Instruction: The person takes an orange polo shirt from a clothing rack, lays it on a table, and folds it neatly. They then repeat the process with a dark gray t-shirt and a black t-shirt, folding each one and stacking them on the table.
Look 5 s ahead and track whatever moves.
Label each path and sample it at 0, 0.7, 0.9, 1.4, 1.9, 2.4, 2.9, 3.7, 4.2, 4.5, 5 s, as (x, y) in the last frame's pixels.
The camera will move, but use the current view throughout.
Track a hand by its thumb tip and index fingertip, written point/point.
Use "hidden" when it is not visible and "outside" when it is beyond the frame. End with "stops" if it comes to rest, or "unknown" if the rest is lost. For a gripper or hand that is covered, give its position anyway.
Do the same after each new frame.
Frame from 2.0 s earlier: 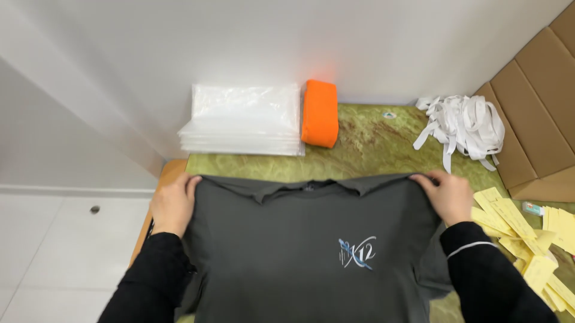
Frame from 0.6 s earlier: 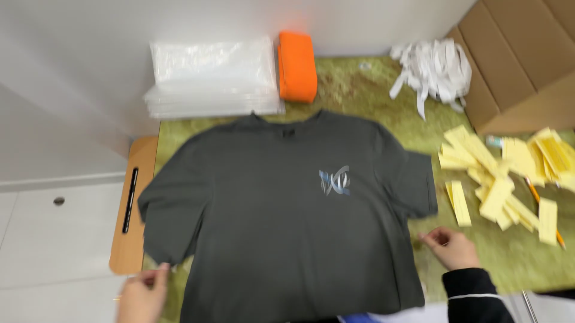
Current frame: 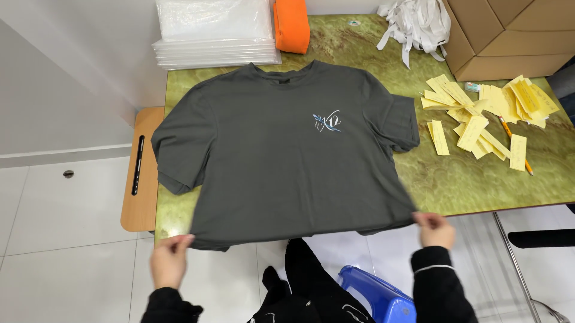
dark gray t-shirt: (292, 161) (297, 169) (294, 168) (293, 168) (292, 159) (304, 162) (304, 156) (302, 177) (305, 145) (303, 156) (303, 156)
left hand: (192, 237)/(192, 241) (199, 224)/(190, 235) (192, 191)/(182, 211) (181, 175)/(164, 193) (188, 154)/(182, 157) (255, 150)/(257, 148) (237, 134)/(226, 111) (346, 161)/(353, 146) (339, 98)/(365, 119) (337, 137)/(334, 141) (323, 142)/(315, 142)
right hand: (414, 213)/(420, 219) (400, 181)/(408, 170) (372, 165)/(385, 152) (340, 149)/(345, 127) (327, 143)/(329, 129) (323, 149)/(328, 130) (276, 180)/(274, 154) (403, 169)/(414, 171) (347, 184)/(347, 167) (359, 197)/(358, 174) (379, 188)/(379, 171)

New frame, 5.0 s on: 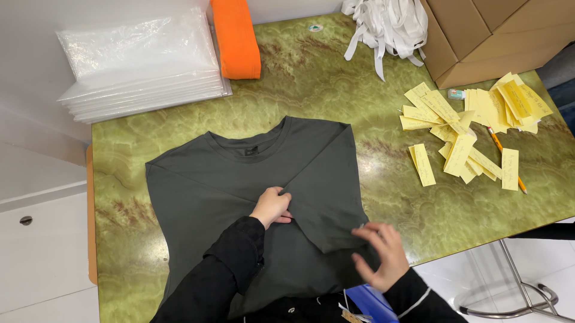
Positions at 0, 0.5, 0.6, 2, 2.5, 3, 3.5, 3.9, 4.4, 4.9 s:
dark gray t-shirt: (265, 220) (265, 222) (265, 222) (266, 218) (273, 235) (271, 245) (274, 251) (274, 255) (271, 255) (267, 261)
left hand: (288, 195)/(281, 189) (288, 190)/(284, 187) (287, 195)/(287, 193) (146, 184)/(146, 173) (179, 211)/(173, 190) (172, 239)/(165, 238) (167, 248)/(164, 242) (182, 256)/(175, 237) (167, 257)/(165, 249) (172, 254)/(164, 245)
right hand: (356, 255)/(354, 233) (341, 245)/(337, 247) (339, 256)/(338, 258) (353, 140)/(354, 131) (345, 167)/(340, 145) (355, 184)/(357, 182) (359, 191)/(357, 189) (345, 205)/(344, 179) (352, 202)/(346, 194) (344, 196)/(346, 184)

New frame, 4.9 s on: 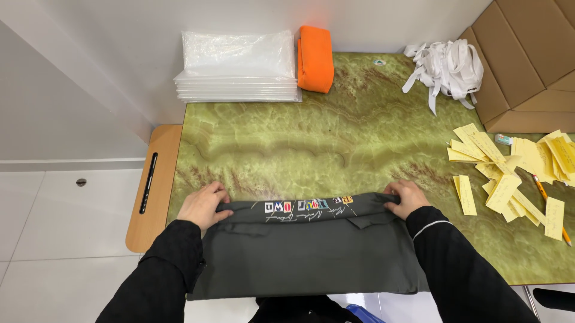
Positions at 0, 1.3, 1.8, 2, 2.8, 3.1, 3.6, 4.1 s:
dark gray t-shirt: (305, 244) (309, 254) (308, 259) (311, 259) (310, 255) (307, 252) (298, 239) (297, 241)
left hand: (228, 215)/(223, 206) (230, 239)/(222, 214) (233, 257)/(215, 242) (233, 247)/(224, 217) (240, 243)/(233, 227) (242, 248)/(226, 235) (228, 237)/(227, 223) (239, 237)/(232, 221)
right hand: (383, 205)/(386, 194) (382, 234)/(386, 210) (383, 254)/(396, 240) (386, 240)/(395, 218) (388, 233)/(385, 212) (381, 238)/(394, 220) (390, 227)/(395, 212) (384, 224)/(384, 209)

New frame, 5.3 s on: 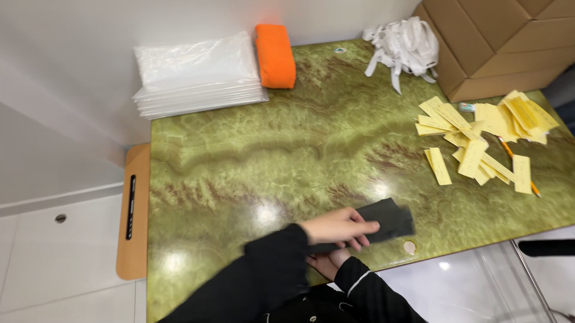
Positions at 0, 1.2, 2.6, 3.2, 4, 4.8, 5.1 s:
dark gray t-shirt: (359, 226) (337, 133) (304, 64) (304, 64) hidden hidden hidden
left hand: (381, 225)/(365, 228) (331, 192)/(334, 154) (280, 127)/(280, 101) (378, 168)/(387, 147) outside outside unknown
right hand: (318, 232)/(307, 232) (338, 146)/(350, 138) (414, 124)/(407, 119) outside outside unknown

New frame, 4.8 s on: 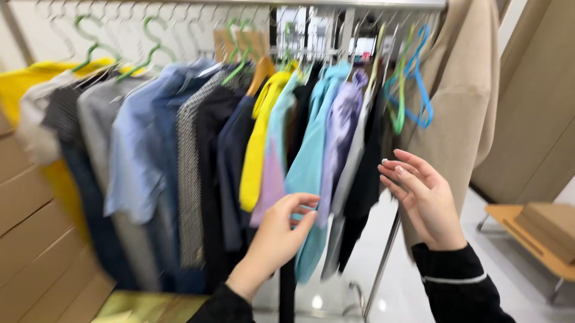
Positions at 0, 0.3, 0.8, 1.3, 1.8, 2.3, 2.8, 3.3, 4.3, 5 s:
black t-shirt with colorful print: (364, 179) (364, 179) (377, 160) (402, 182) (372, 179) (372, 166) (369, 196) (359, 276) (288, 308) outside
silver wire hanger: hidden (385, 78) (385, 74) (403, 107) (450, 82) (390, 95) (382, 103) (382, 103) hidden hidden
left hand: (312, 214)/(320, 202) (386, 114)/(381, 99) (390, 71)/(377, 80) (439, 127)/(418, 139) (384, 138)/(369, 146) (383, 127)/(371, 135) (378, 149)/(382, 149) (355, 222)/(339, 230) outside unknown
right hand: (399, 170)/(395, 154) (390, 77)/(398, 69) (381, 55)/(380, 59) (393, 88)/(398, 93) (404, 76)/(413, 75) (388, 67)/(393, 72) (412, 97)/(412, 89) (386, 235)/(383, 238) (291, 234)/(286, 233) outside

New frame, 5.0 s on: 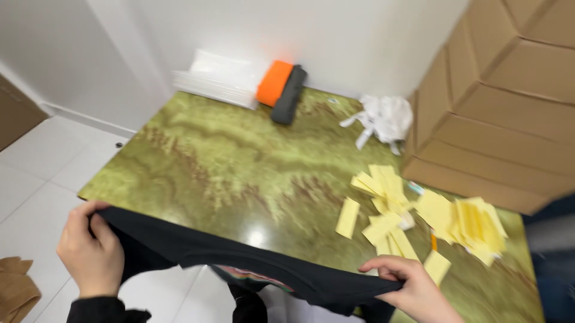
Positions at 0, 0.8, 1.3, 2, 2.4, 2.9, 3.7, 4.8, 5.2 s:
black t-shirt with colorful print: (252, 265) (231, 149) (247, 158) (232, 158) (239, 166) (243, 172) (227, 175) (223, 206) (211, 207)
left hand: (93, 220)/(103, 206) (178, 86)/(171, 87) (203, 118)/(196, 122) (170, 114)/(172, 119) (221, 150)/(220, 150) (206, 124)/(199, 125) (180, 137)/(179, 136) (185, 153)/(185, 145) (166, 171)/(163, 167)
right hand: (364, 285)/(361, 274) (328, 128)/(330, 128) (313, 148)/(322, 157) (349, 167)/(353, 177) (285, 147)/(302, 155) (311, 154)/(327, 161) (310, 174)/(314, 172) (300, 192)/(306, 184) (290, 221)/(296, 210)

